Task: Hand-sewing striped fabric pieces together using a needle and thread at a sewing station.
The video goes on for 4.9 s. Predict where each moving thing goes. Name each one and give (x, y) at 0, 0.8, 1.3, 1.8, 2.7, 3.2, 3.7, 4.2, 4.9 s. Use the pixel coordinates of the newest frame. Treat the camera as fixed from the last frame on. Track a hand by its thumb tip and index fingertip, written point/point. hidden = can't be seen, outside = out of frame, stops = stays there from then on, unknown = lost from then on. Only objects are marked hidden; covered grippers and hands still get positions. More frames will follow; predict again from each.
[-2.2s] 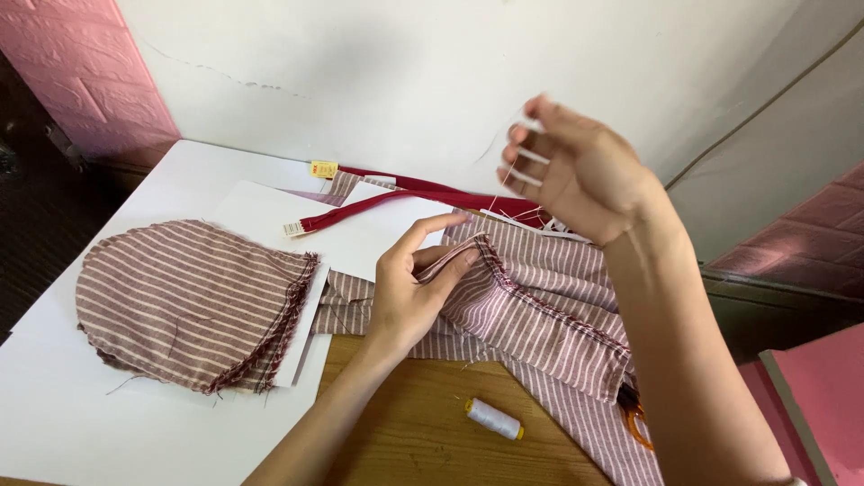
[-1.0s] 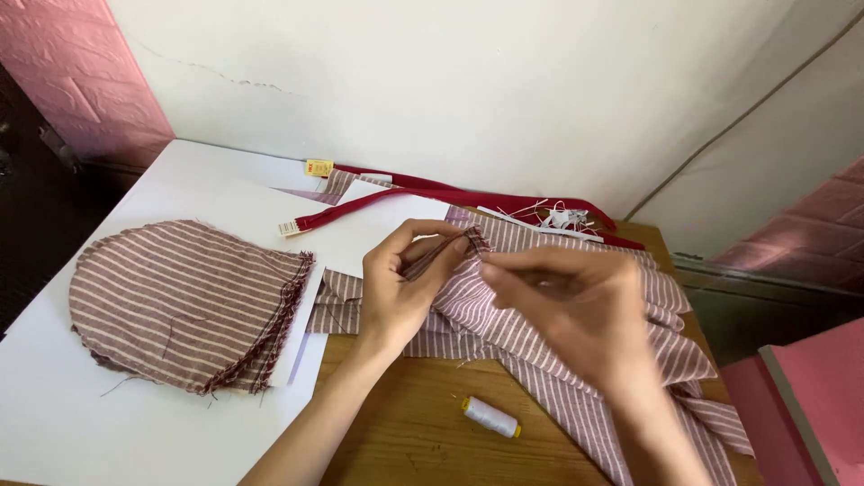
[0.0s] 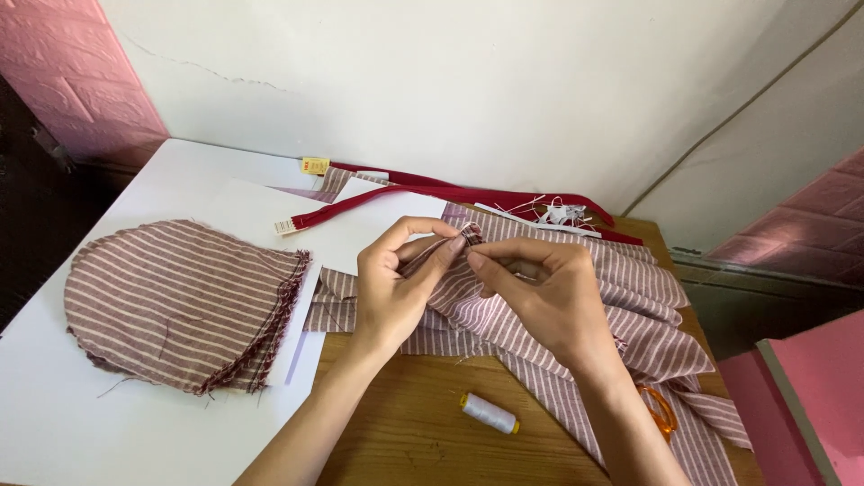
long striped fabric strip: (510, 321) (509, 332) (518, 320) (542, 326) (548, 328) (545, 326) (543, 327) (546, 331) (515, 319)
sewing needle with white thread: (468, 246) (476, 240) (468, 271) (472, 262) (480, 242) (545, 205) (562, 174) hidden hidden
left hand: (462, 244)/(458, 232) (465, 247)/(460, 236) (461, 242)/(454, 233) (478, 269)/(481, 253) (480, 270)/(476, 248) (477, 259)/(462, 234) (485, 269)/(467, 236) (487, 283)/(488, 261) (460, 245)/(458, 227)
right hand: (478, 267)/(472, 248) (466, 303)/(480, 251) (460, 297)/(461, 289) (499, 251)/(487, 245) (492, 253)/(477, 255) (508, 224)/(504, 201) (540, 188)/(532, 178) (558, 54)/(566, 87) (511, 258)/(502, 238)

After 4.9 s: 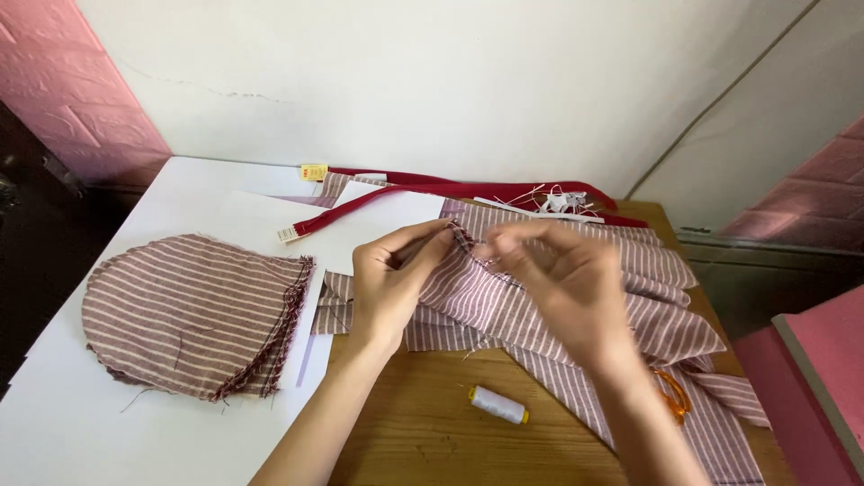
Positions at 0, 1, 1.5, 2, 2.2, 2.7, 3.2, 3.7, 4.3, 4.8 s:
long striped fabric strip: (513, 311) (511, 326) (503, 317) (491, 316) (497, 314) (498, 315) (507, 317) (523, 315) (511, 327) (523, 318)
sewing needle with white thread: hidden (469, 249) (474, 245) (459, 242) (459, 238) (469, 244) (483, 262) (477, 265) (471, 268) (476, 242)
left hand: (453, 241)/(451, 224) (464, 252)/(457, 242) (458, 248)/(458, 238) (446, 239)/(444, 224) (451, 241)/(449, 225) (456, 250)/(455, 237) (459, 253)/(464, 239) (454, 251)/(461, 238) (448, 243)/(453, 229) (478, 264)/(462, 241)
right hand: (503, 251)/(492, 231) (481, 268)/(478, 255) (473, 263)/(489, 237) (508, 270)/(499, 241) (550, 262)/(537, 249) (468, 280)/(489, 258) (491, 269)/(487, 264) (505, 241)/(494, 238) (487, 277)/(472, 279) (480, 239)/(483, 224)

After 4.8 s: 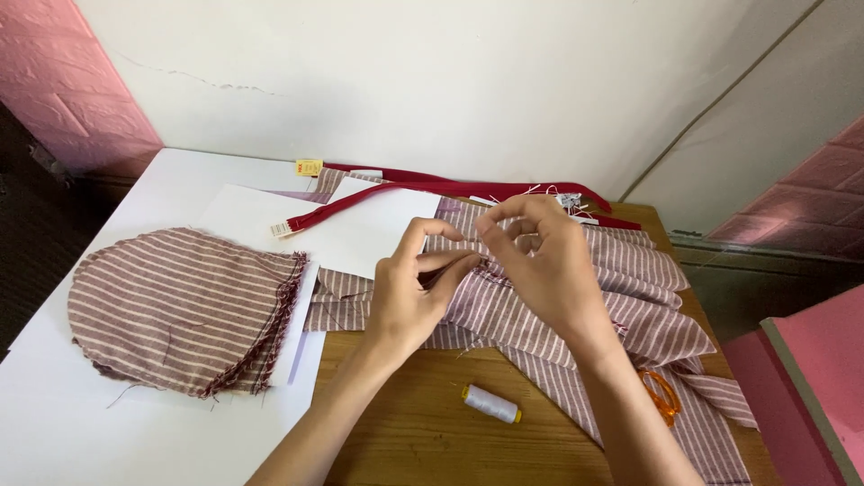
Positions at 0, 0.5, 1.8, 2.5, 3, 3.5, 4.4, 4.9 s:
long striped fabric strip: (520, 317) (531, 323) (541, 317) (440, 300) stops
sewing needle with white thread: (475, 240) (475, 202) hidden (342, 207) (297, 203) (268, 211) (274, 228) (271, 237)
orange-handled scissors: (655, 392) (655, 392) (655, 392) (634, 385) hidden hidden (474, 365) (578, 385)
left hand: (476, 263)/(461, 239) (483, 276)/(467, 241) (484, 283)/(487, 268) (326, 196)/(339, 200) (271, 180)/(281, 176) (235, 186)/(245, 184) (282, 237)/(282, 241) (262, 241)/(267, 235)
right hand: (479, 237)/(482, 223) (499, 196)/(497, 197) (551, 115)/(546, 117) (665, 398)/(657, 362) unknown

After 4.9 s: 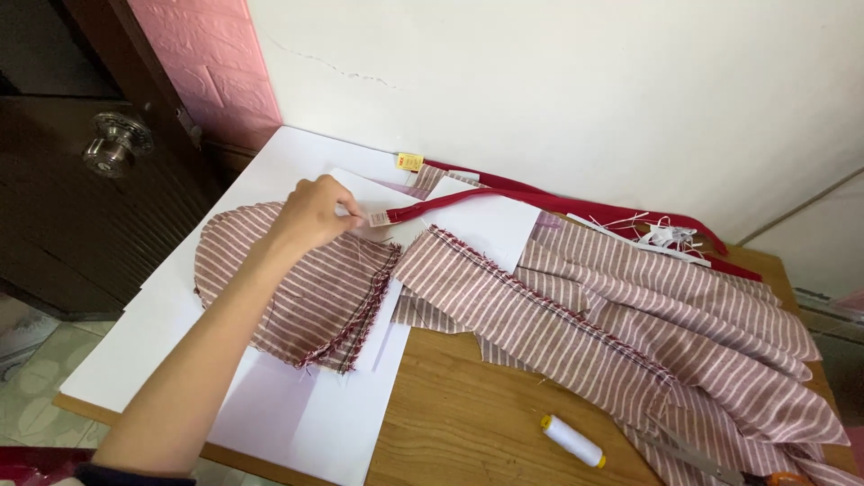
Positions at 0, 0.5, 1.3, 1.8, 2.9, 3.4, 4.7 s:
long striped fabric strip: (529, 321) (529, 321) (529, 321) (529, 321) (529, 321) (514, 316) (694, 311)
sewing needle with white thread: (367, 224) (365, 232) (471, 389) hidden (563, 436) hidden hidden
orange-handled scissors: (669, 440) (732, 468) (767, 484) stops
spool of white thread: (572, 441) (572, 441) (572, 441) (567, 438) (542, 428) (342, 215) (378, 220)
left hand: (359, 226)/(363, 221) (368, 235)/(364, 235) (453, 406)/(449, 406) (539, 428)/(559, 418) (525, 452)/(535, 407) (352, 223)/(330, 209) (504, 338)/(513, 235)

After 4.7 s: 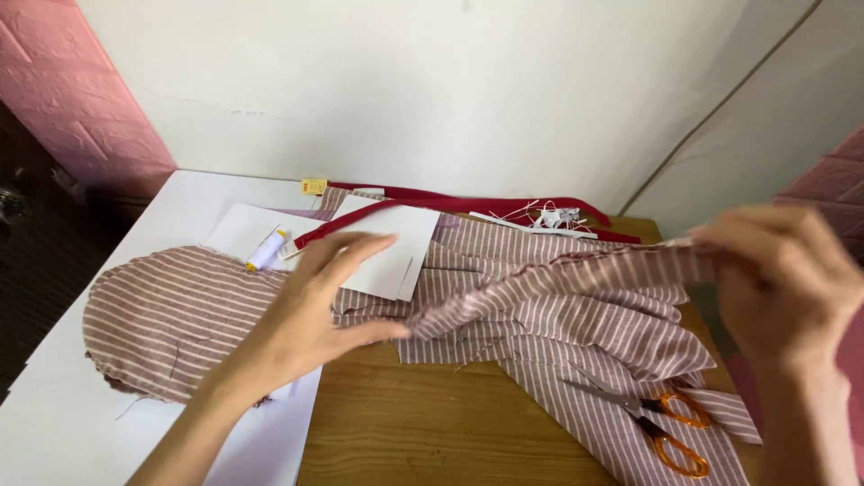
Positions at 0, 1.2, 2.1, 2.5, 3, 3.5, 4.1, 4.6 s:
long striped fabric strip: (560, 279) (452, 294) (459, 298) (462, 301) (466, 305) (485, 314) (445, 290) (432, 294)
left hand: (401, 338)/(393, 240) (506, 341)/(501, 338) (517, 347)/(515, 340) (485, 344)/(489, 343) (521, 366)/(499, 358) (514, 349)/(491, 335) (453, 298)/(429, 267) (424, 301)/(411, 307)
right hand: (718, 214)/(702, 237) (529, 395)/(529, 379) (533, 398)/(540, 383) (533, 398)/(538, 389) (536, 397)/(538, 394) (553, 403)/(554, 384) (575, 397)/(574, 378) (583, 346)/(601, 316)

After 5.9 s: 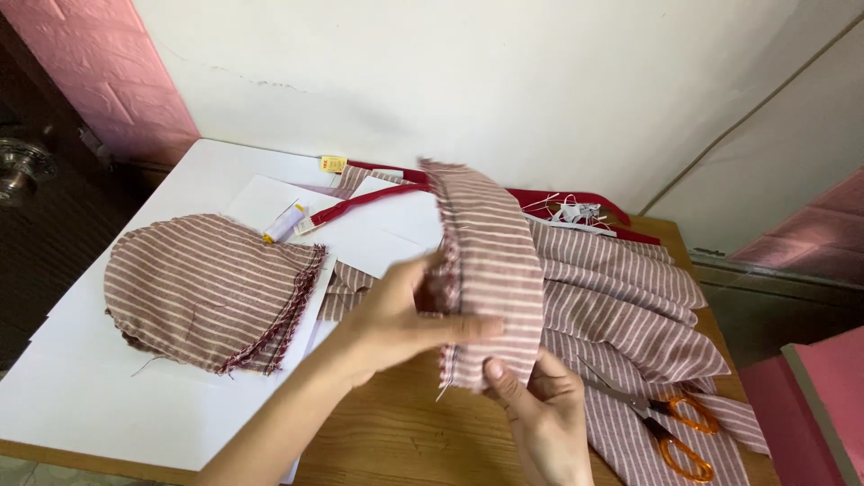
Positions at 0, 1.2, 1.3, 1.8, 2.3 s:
long striped fabric strip: (489, 270) (499, 283) (501, 283) (492, 284) (465, 101)
left hand: (492, 336)/(501, 274) (504, 349)/(503, 345) (505, 348)/(502, 342) (491, 358)/(481, 350) (471, 155)/(484, 87)
right hand: (492, 371)/(492, 343) (517, 372)/(560, 333) (516, 370)/(558, 336) (524, 382)/(534, 344) (575, 279)/(571, 261)

